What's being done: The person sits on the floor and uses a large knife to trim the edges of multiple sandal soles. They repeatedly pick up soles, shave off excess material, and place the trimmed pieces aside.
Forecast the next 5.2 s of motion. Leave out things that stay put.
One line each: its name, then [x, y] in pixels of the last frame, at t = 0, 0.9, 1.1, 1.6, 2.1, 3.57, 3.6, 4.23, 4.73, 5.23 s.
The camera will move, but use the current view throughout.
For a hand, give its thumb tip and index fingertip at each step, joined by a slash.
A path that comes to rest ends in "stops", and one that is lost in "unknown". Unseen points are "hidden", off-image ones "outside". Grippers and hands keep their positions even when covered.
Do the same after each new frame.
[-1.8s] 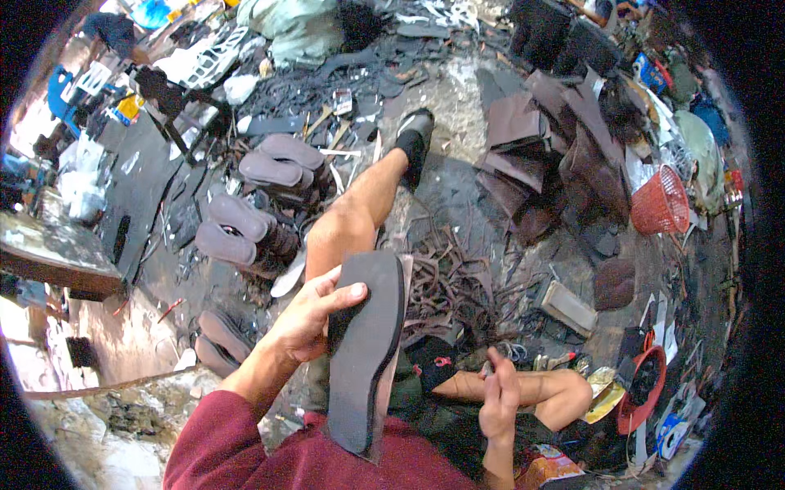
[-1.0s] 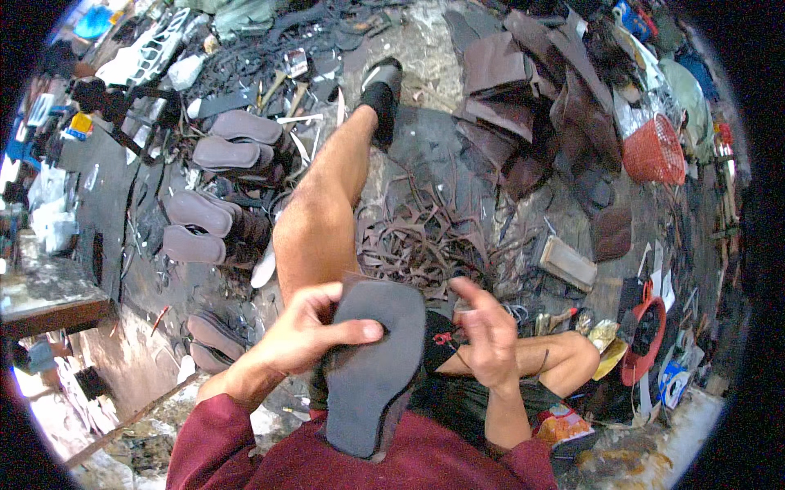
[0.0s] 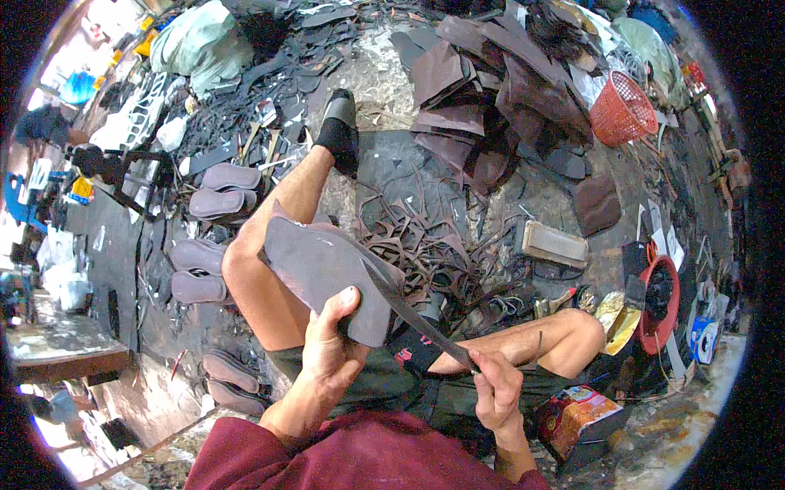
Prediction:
large curved knife with wooden handle: [420, 325] [299, 230] [281, 293] [370, 342] [306, 315] [338, 252] [334, 242] [487, 157] [498, 266] [522, 237]
grey and brown sandal sole: [331, 276] [341, 314] [331, 351] [328, 367] [332, 364] [336, 280] [336, 277] [394, 258] [223, 140] [223, 175]
left hand: [346, 290]/[354, 279] [375, 383]/[367, 324] [296, 311]/[306, 286] [319, 330]/[334, 314] [345, 344]/[353, 328] [357, 312]/[356, 293] [358, 311]/[358, 290] [362, 299]/[415, 302] [269, 168]/[269, 161] [280, 195]/[283, 193]
right hand: [476, 370]/[473, 350] [358, 282]/[345, 243] [365, 342]/[351, 308] [429, 372]/[415, 349] [380, 314]/[351, 286] [399, 322]/[396, 301] [391, 316]/[388, 294] [420, 230]/[435, 198] [493, 293]/[484, 292] [483, 272]/[489, 265]

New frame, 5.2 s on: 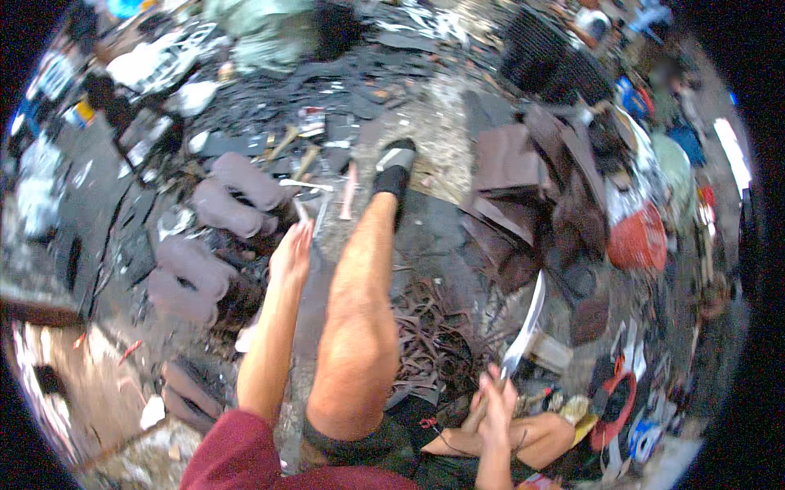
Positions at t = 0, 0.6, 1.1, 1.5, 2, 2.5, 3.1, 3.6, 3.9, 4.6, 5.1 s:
large curved knife with wooden handle: [521, 343] [554, 250] [549, 222] [605, 354] [429, 428] [368, 348] [373, 279] [458, 298] [474, 306] [556, 361] [558, 360]
grey and brown sandal sole: hidden hidden [483, 223] [402, 340] [362, 369] [372, 381] [362, 385] [362, 404] [402, 431] [433, 455] [409, 468]
grey and brown sandal sole: hidden hidden [469, 192] [435, 282] [409, 288] [418, 324] [420, 340] [427, 282] stops
left hand: [269, 220]/[271, 214] [340, 403]/[332, 380] [404, 370]/[394, 343] [432, 372]/[416, 344] [361, 355]/[353, 334] [373, 378]/[361, 356] [373, 394]/[357, 361] [366, 429]/[366, 393] [408, 452]/[379, 383] [430, 440]/[432, 423] [432, 422]/[413, 427]
right hand: [478, 368]/[482, 359] [506, 256]/[516, 260] [510, 233]/[519, 244] [569, 379]/[559, 374] [454, 473]/[459, 457] [397, 424]/[402, 403] [424, 373]/[418, 340] [443, 375]/[454, 300] [434, 430]/[466, 354] [468, 438]/[484, 389] [457, 435]/[462, 417]

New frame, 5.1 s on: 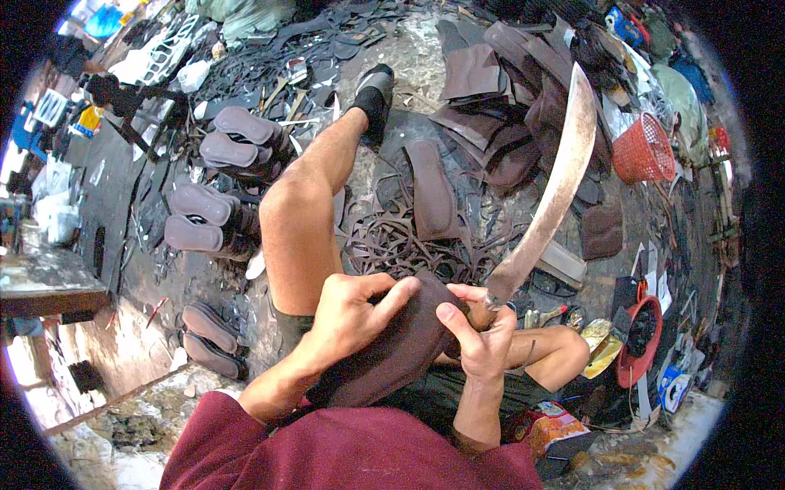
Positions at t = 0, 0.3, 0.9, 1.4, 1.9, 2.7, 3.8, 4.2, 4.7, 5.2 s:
large curved knife with wooden handle: [546, 220] [560, 250] [544, 231] [405, 310] [376, 280] [457, 292] [371, 187] [312, 248] [357, 283] [365, 256]
grey and brown sandal sole: [390, 343] [397, 346] [394, 340] [322, 322] [342, 315] [399, 202] [370, 234] [331, 314] [331, 318] [369, 333]
left hand: [410, 282]/[397, 296] [397, 305]/[400, 295] [397, 326]/[412, 291] [315, 282]/[328, 257] [339, 306]/[342, 283] [390, 245]/[371, 211] [375, 302]/[356, 257] [315, 248]/[327, 238] [342, 282]/[350, 276] [351, 317]/[383, 299]
right hand: [441, 306]/[448, 288] [441, 307]/[447, 295] [449, 273]/[458, 255] [447, 357]/[446, 334] [465, 303]/[450, 275] [471, 328]/[473, 288] [410, 243]/[406, 217] [388, 311]/[386, 284] [436, 316]/[424, 280] [436, 260]/[409, 248]

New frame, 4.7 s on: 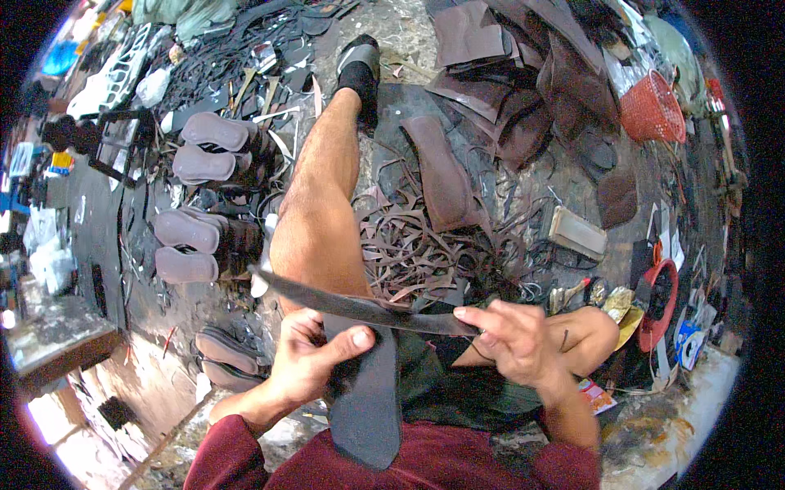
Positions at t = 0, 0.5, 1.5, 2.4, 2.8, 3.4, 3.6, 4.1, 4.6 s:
large curved knife with wooden handle: [380, 316] [393, 309] hidden [474, 182] [563, 178] [552, 203] [539, 231] [453, 349] [329, 206]
grey and brown sandal sole: [364, 382] [405, 381] [371, 282] [218, 361] [224, 354] stops
grey and brown sandal sole: [439, 173] [439, 173] [439, 173] [422, 146] [453, 179] [456, 242] [398, 239] [365, 314] [382, 351]
left hand: [368, 333]/[373, 318] [384, 367]/[413, 331] [375, 356]/[362, 296] [241, 350]/[222, 364] [332, 303]/[290, 264] [435, 262]/[436, 220] [383, 256]/[381, 230] [350, 297]/[354, 272] [346, 311]/[351, 274]
right hand: [472, 339]/[459, 307] [483, 310]/[444, 285] [526, 313]/[524, 275] [448, 195]/[475, 180] [489, 228]/[522, 221] [494, 272]/[506, 280] [512, 291]/[521, 272] [515, 377]/[505, 361] [408, 295]/[405, 257]

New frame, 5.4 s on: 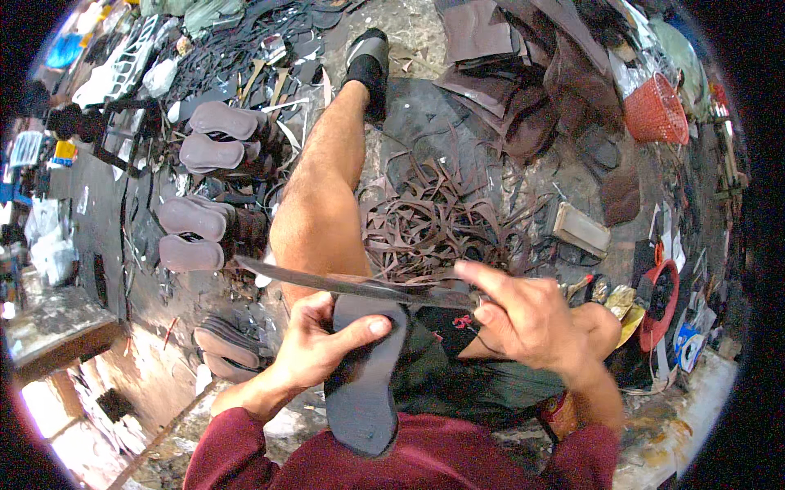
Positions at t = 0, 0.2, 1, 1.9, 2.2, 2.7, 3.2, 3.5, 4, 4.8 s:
large curved knife with wooden handle: [380, 290] [352, 300] [477, 309] [563, 213] [626, 249] [635, 295] [547, 264] [463, 238] stops
grey and brown sandal sole: [364, 371] [371, 370] [394, 226] [456, 286] [506, 262] [558, 280] [441, 350] [411, 394] [414, 402] [407, 418]
left hand: [382, 319]/[382, 301] [406, 333]/[404, 311] [440, 251]/[454, 235] [384, 322]/[499, 311] [410, 316]/[439, 262] [483, 340]/[485, 315] [400, 360]/[400, 347] [398, 402]/[400, 391] [398, 406]/[402, 401] [402, 420]/[397, 409]
right hand: [475, 312]/[458, 270] [440, 296]/[416, 260] [514, 373]/[520, 346] [541, 264]/[543, 232] [574, 254]/[586, 223] [585, 289]/[597, 273] [512, 312]/[520, 278] [418, 401]/[417, 386] [418, 406]/[422, 400] [416, 422]/[424, 413]

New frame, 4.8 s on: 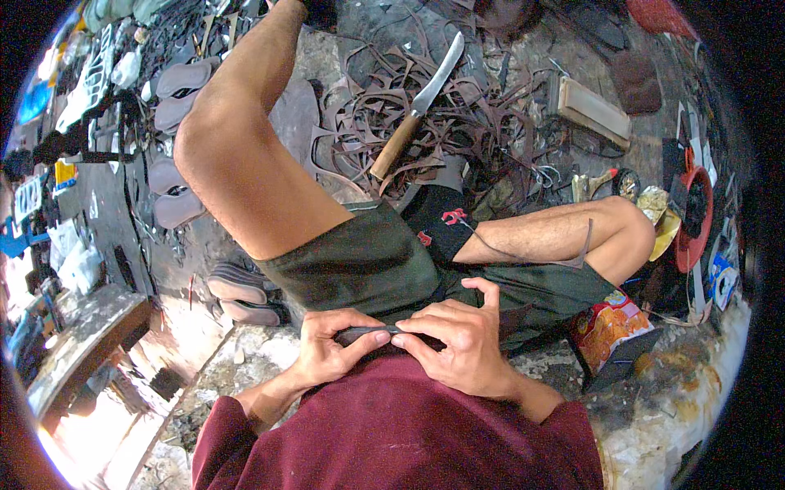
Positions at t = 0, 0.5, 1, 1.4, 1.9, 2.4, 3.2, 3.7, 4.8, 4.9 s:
large curved knife with wooden handle: [420, 107] [420, 107] [434, 96] [461, 67] [403, 185] [271, 29] [323, 196] [449, 155] [448, 202] [431, 204]
grey and brown sandal sole: [380, 334] [372, 270] [215, 123] [214, 109] [268, 138] [307, 150] [305, 265] [334, 252] [306, 110] [302, 125]
left hand: [385, 338]/[382, 325] [367, 276]/[351, 254] [239, 155]/[243, 124] [243, 137]/[261, 122] [291, 165]/[311, 156] [369, 228]/[347, 171] [302, 214]/[310, 193] [258, 211]/[303, 162] [334, 128]/[353, 114] [338, 161]/[349, 140]
right hand: [398, 340]/[409, 329] [397, 275]/[402, 262] [399, 116]/[441, 87] [448, 145]/[459, 108] [467, 242]/[454, 213] [365, 87]/[339, 48] [438, 197]/[391, 161] [452, 149]/[405, 97] [514, 283]/[517, 253] [520, 275]/[518, 241]

